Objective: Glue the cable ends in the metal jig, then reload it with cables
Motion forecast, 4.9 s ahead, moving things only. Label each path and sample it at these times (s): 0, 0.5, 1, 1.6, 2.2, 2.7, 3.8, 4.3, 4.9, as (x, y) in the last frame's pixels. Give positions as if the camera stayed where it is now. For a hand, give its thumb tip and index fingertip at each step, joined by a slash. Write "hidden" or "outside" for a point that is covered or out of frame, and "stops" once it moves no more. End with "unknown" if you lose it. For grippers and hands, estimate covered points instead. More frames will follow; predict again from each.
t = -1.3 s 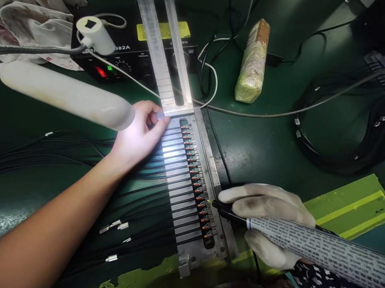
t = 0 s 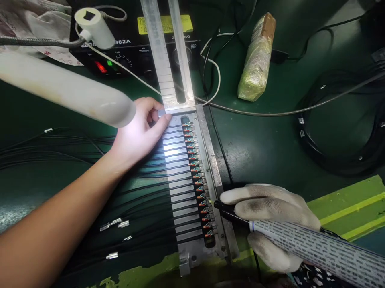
glue dispensing pen with printed wrap: (293, 239) (309, 262) (299, 254) (303, 258) (299, 253) (299, 252) (305, 274) (308, 276) (308, 277)
right hand: (255, 226)/(239, 213) (269, 234)/(256, 233) (257, 239)/(241, 224) (259, 239)/(243, 228) (256, 232)/(241, 223) (255, 233)/(240, 220) (259, 250)/(243, 240) (261, 251)/(249, 243) (261, 248)/(247, 244)

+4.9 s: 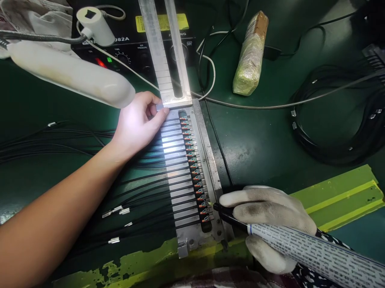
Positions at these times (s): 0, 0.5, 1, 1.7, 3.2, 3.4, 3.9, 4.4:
glue dispensing pen with printed wrap: (291, 243) (288, 238) (300, 252) (297, 257) (307, 277) (301, 272) (304, 277) (302, 274)
right hand: (252, 225)/(238, 219) (251, 224)/(237, 214) (263, 230)/(247, 227) (255, 240)/(242, 230) (262, 257)/(254, 241) (254, 252)/(244, 236) (255, 260)/(245, 241) (253, 253)/(246, 240)

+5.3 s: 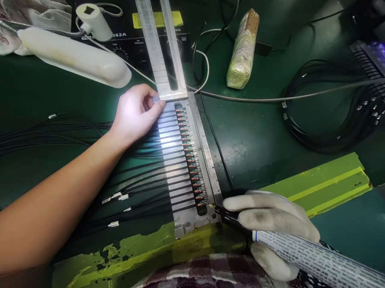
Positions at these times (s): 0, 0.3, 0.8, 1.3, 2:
glue dispensing pen with printed wrap: (295, 250) (288, 247) (290, 248) (291, 250) (288, 245)
right hand: (258, 237)/(244, 223) (246, 237)/(238, 219) (248, 240)/(238, 221) (248, 241)/(238, 222) (246, 236)/(238, 221)

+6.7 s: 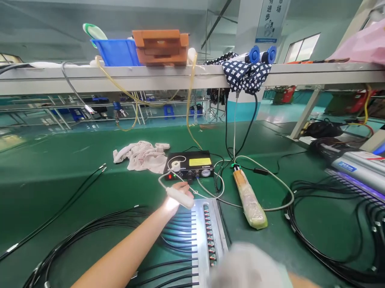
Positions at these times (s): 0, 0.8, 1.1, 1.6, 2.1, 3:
left hand: (190, 183)/(192, 187) (192, 176)/(195, 182) (193, 176)/(193, 183) (191, 178)/(195, 183) (189, 179)/(195, 181) (192, 179)/(191, 167)

